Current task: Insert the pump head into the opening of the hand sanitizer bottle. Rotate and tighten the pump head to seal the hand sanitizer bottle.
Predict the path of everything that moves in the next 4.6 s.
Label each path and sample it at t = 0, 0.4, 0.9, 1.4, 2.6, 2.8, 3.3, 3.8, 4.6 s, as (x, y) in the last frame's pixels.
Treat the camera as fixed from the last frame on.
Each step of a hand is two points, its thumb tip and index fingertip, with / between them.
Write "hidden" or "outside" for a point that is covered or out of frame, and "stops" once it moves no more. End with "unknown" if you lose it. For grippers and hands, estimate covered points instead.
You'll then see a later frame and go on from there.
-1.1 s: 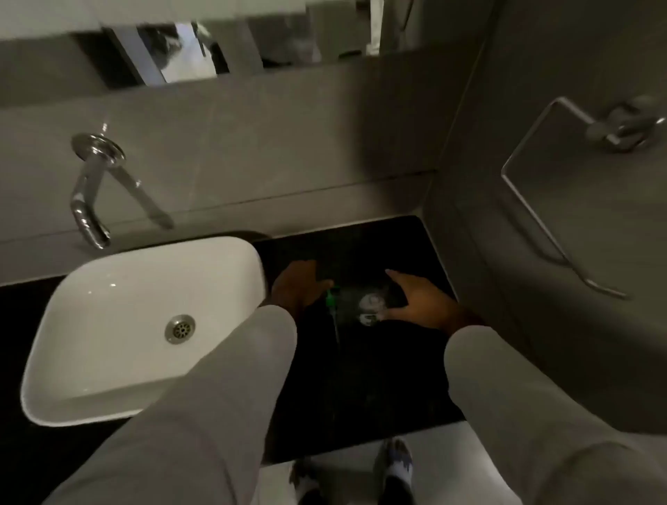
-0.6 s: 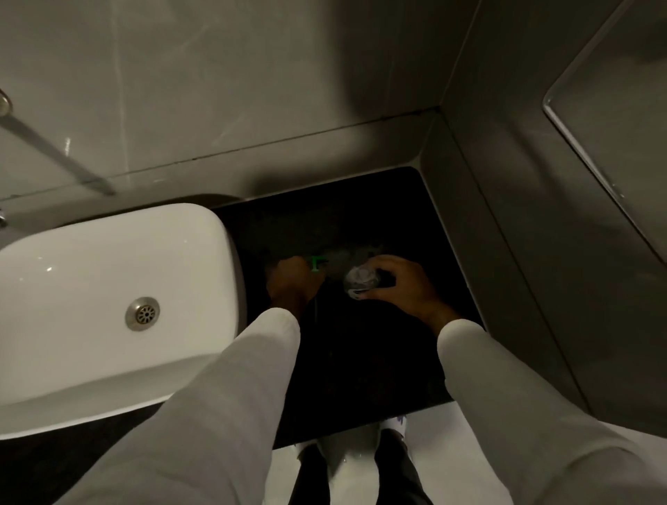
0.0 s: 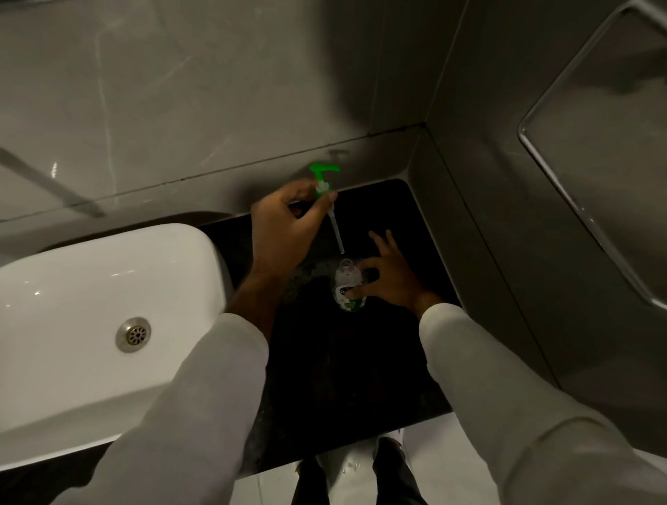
green pump head with dip tube: (323, 187) (340, 226) (343, 258) (344, 255) (348, 255) (346, 255) (347, 262) (343, 255) (347, 244)
left hand: (331, 197)/(322, 187) (346, 236)/(338, 224) (347, 270)/(347, 252) (351, 269)/(324, 237) (343, 268)/(344, 247) (351, 268)/(347, 252) (334, 258)/(336, 267) (351, 263)/(345, 255) (354, 258)/(344, 249)
right hand: (349, 294)/(354, 276) (346, 290)/(351, 273) (345, 288)/(351, 272) (346, 288)/(351, 270) (349, 287)/(353, 272) (347, 288)/(352, 272) (346, 292)/(347, 271) (347, 284)/(349, 264) (347, 275)/(353, 261)

